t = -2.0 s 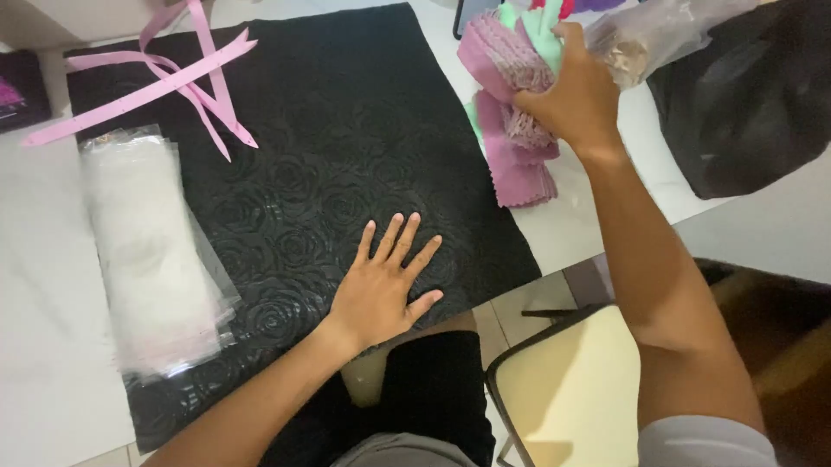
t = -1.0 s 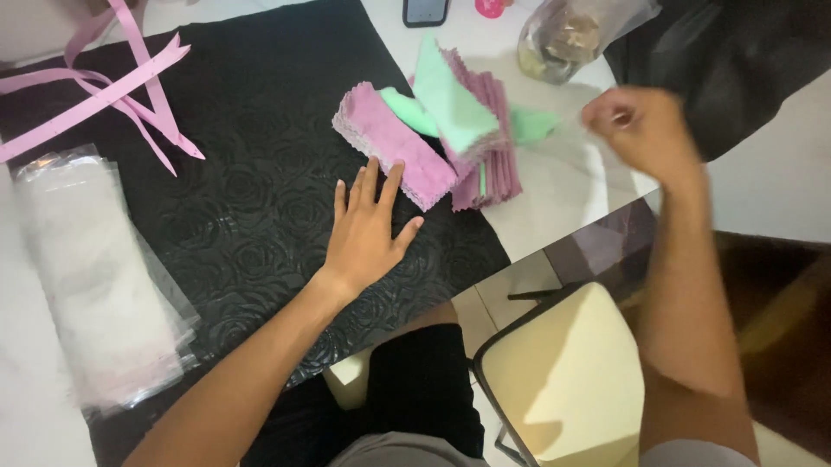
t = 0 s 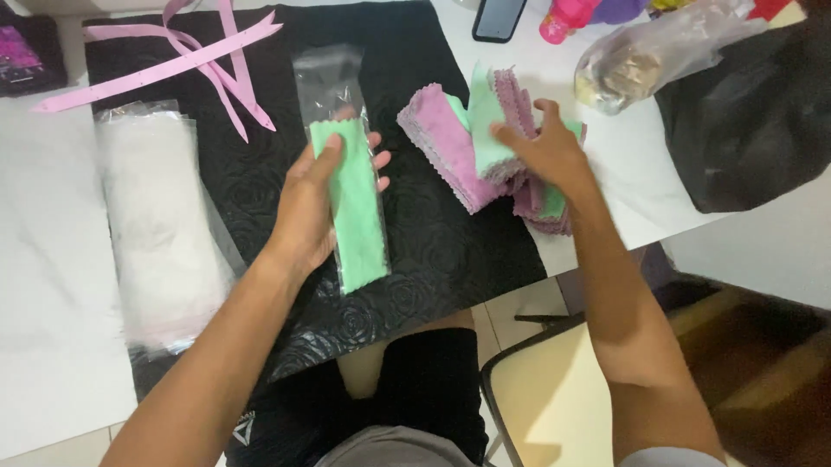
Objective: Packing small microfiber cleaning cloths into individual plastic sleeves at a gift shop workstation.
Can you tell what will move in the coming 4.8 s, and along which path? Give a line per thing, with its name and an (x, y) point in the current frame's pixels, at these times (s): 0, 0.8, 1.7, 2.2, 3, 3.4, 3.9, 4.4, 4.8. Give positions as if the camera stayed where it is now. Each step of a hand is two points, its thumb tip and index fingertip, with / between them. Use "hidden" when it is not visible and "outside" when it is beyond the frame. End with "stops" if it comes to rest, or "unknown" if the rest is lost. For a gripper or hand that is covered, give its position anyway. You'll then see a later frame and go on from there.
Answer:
thick stack of pink and green cloths: (474, 134) (485, 135) (531, 142) stops
thin stack of pink and green cloths: (545, 204) (557, 183) (597, 200) stops
green cloth in plastic sleeve: (351, 195) (356, 207) (356, 207) (331, 196) (342, 217) stops
left hand: (337, 137)/(351, 119) (471, 144)/(426, 107) (423, 201)/(448, 180) (413, 255)/(392, 211) (293, 131)/(262, 98) (265, 126)/(260, 92) (221, 229)/(179, 191) (232, 169)/(209, 143) (301, 139)/(248, 96)
right hand: (492, 128)/(537, 104) (539, 143)/(552, 124) (607, 119)/(613, 92) (341, 190)/(316, 165) (380, 85)/(392, 57) (383, 81)/(395, 59) (389, 77)/(395, 69) (316, 134)/(320, 124) (306, 146)/(311, 139)

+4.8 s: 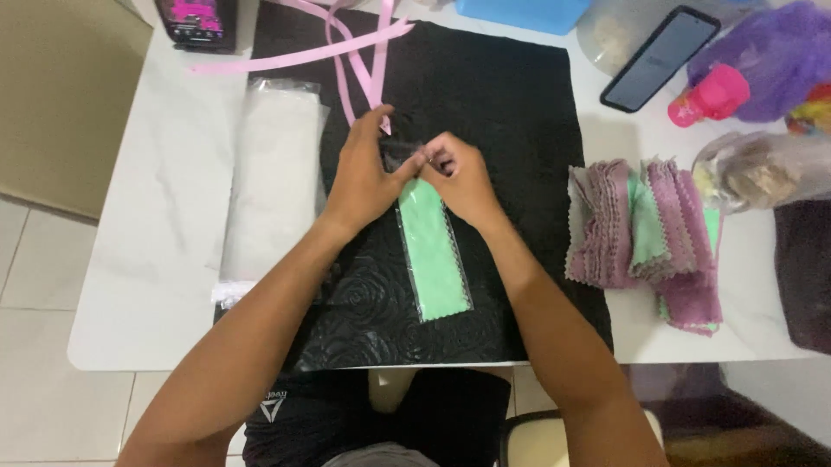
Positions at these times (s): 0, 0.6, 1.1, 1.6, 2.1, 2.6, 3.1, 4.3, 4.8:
green cloth in plastic sleeve: (432, 244) (428, 217) (429, 210) (423, 202) (444, 187) (482, 107) (501, 75) (507, 99) (507, 99)
left hand: (423, 156)/(389, 104) (405, 114)/(417, 123) (412, 123)/(406, 117) (421, 139)/(398, 91) (403, 127)/(410, 140) (452, 225)/(439, 170) (451, 220)/(439, 162) (422, 271)/(414, 215) (401, 346)/(406, 324)
right hand: (417, 160)/(423, 155) (448, 136)/(445, 124) (471, 130)/(471, 126) (459, 146)/(458, 151) (454, 137)/(455, 120) (459, 133)/(470, 103) (482, 101)/(491, 78) (501, 235)/(507, 207) (631, 218)/(635, 221)

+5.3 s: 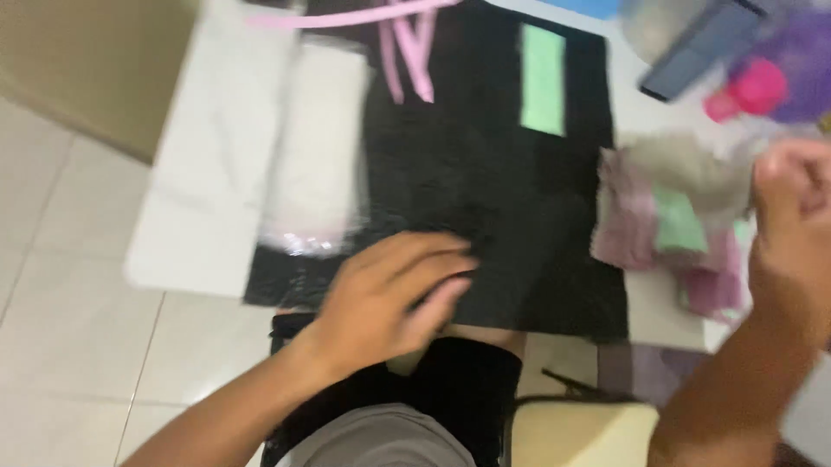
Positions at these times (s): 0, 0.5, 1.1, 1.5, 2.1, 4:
grey and pink cloth: (695, 171) (516, 268) (459, 242) stops
left hand: (464, 283)/(469, 265) (491, 237)/(487, 234) (406, 252)/(403, 243) (411, 223)/(400, 215) (459, 280)/(460, 222) outside
right hand: (776, 165)/(766, 171) (536, 272)/(539, 237) (514, 258)/(514, 247) (507, 233)/(515, 241) (461, 270)/(483, 218) unknown

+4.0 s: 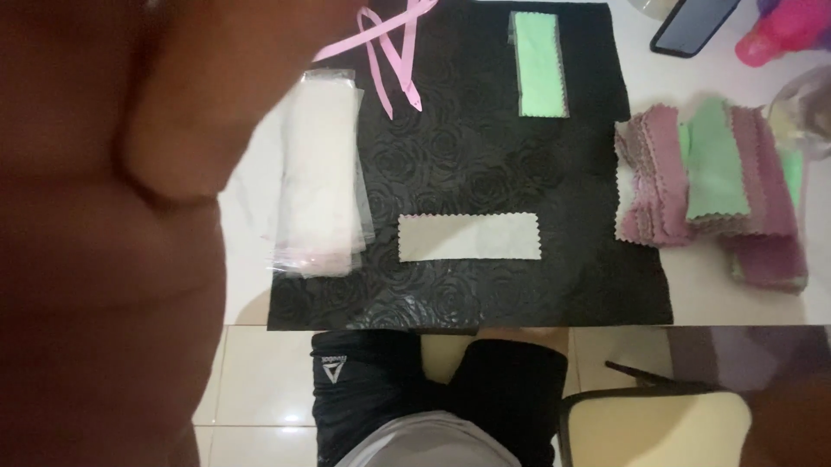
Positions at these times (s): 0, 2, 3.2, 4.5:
left hand: (267, 42)/(278, 39) (254, 23)/(254, 19) (230, 20)/outside (208, 2)/(220, 20)

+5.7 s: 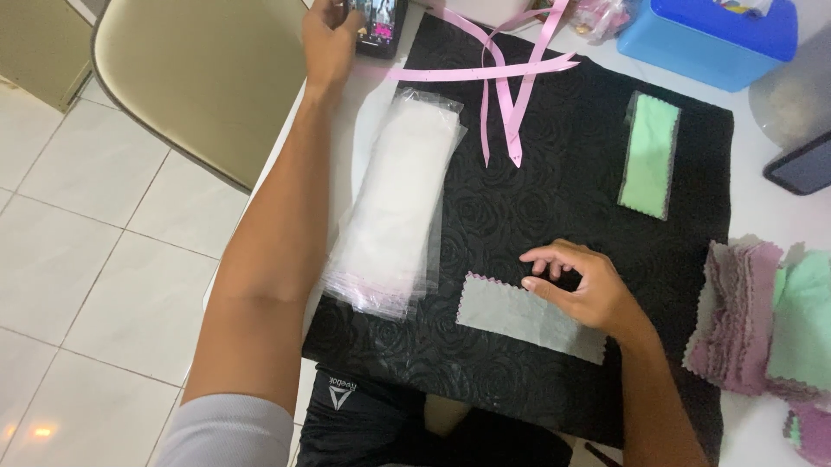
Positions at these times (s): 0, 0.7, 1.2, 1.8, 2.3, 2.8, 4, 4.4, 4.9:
left hand: (359, 16)/(359, 6) (355, 3)/(359, 6) (364, 23)/(358, 13) (369, 23)/(361, 2) outside/(364, 2) outside/(363, 5) (399, 30)/outside outside (391, 228)/(372, 206)
right hand: (527, 286)/(521, 266) (528, 283)/(521, 264) (528, 282)/(521, 264) (528, 282)/(521, 265) (528, 281)/(522, 264) (528, 281)/(521, 264) (529, 282)/(522, 264) (526, 290)/(522, 266) (521, 306)/(523, 280)

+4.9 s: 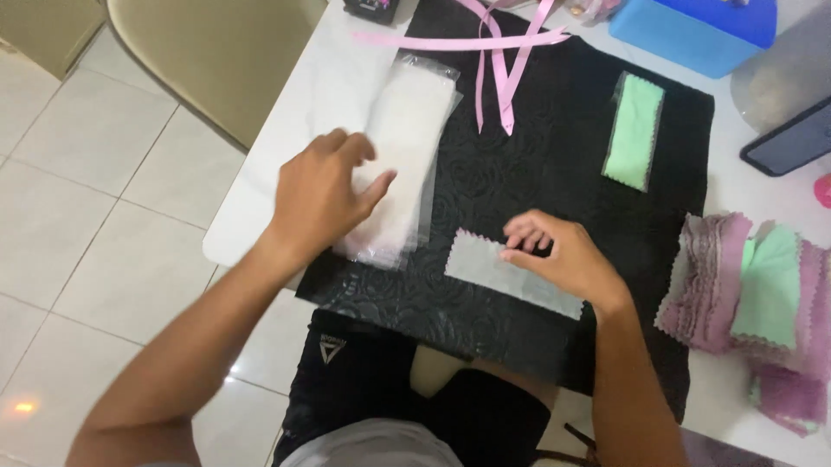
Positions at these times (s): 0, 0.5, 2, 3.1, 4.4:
grey and pink cloth: (513, 276) (517, 266) (510, 273) (532, 267) (502, 301)
clear plastic sleeve: hidden hidden (470, 202) (414, 183) (426, 231)
left hand: (384, 175)/(367, 155) (328, 217)/(312, 204) (459, 224)/(455, 198) (432, 199)/(421, 177) (487, 262)/(492, 231)
right hand: (504, 259)/(507, 237) (497, 258)/(512, 235) (491, 221)/(491, 208) (522, 251)/(543, 236) (509, 259)/(523, 245)

